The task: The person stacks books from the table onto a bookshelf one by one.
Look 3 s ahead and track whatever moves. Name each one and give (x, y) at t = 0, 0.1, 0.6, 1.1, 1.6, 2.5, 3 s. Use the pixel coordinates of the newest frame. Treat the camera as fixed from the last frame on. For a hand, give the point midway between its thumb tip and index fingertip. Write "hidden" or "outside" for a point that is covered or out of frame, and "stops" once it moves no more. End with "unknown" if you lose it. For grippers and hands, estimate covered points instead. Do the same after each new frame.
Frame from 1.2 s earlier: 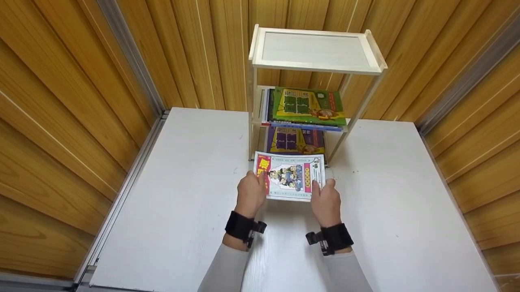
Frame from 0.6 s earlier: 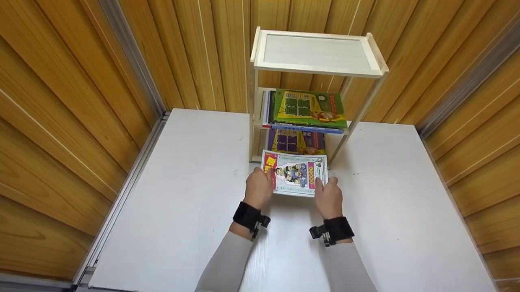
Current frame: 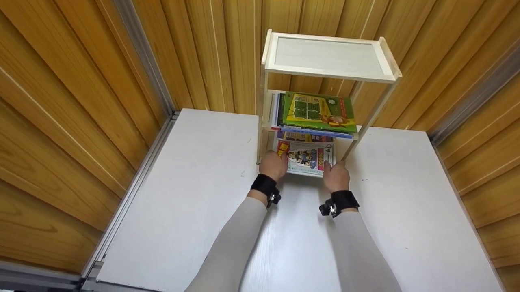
left hand: (285, 159) (286, 158) (283, 152) (282, 152) (283, 159) (296, 183) (296, 179)
right hand: (336, 165) (336, 165) (339, 165) (337, 166) (344, 170) (317, 187) (319, 181)

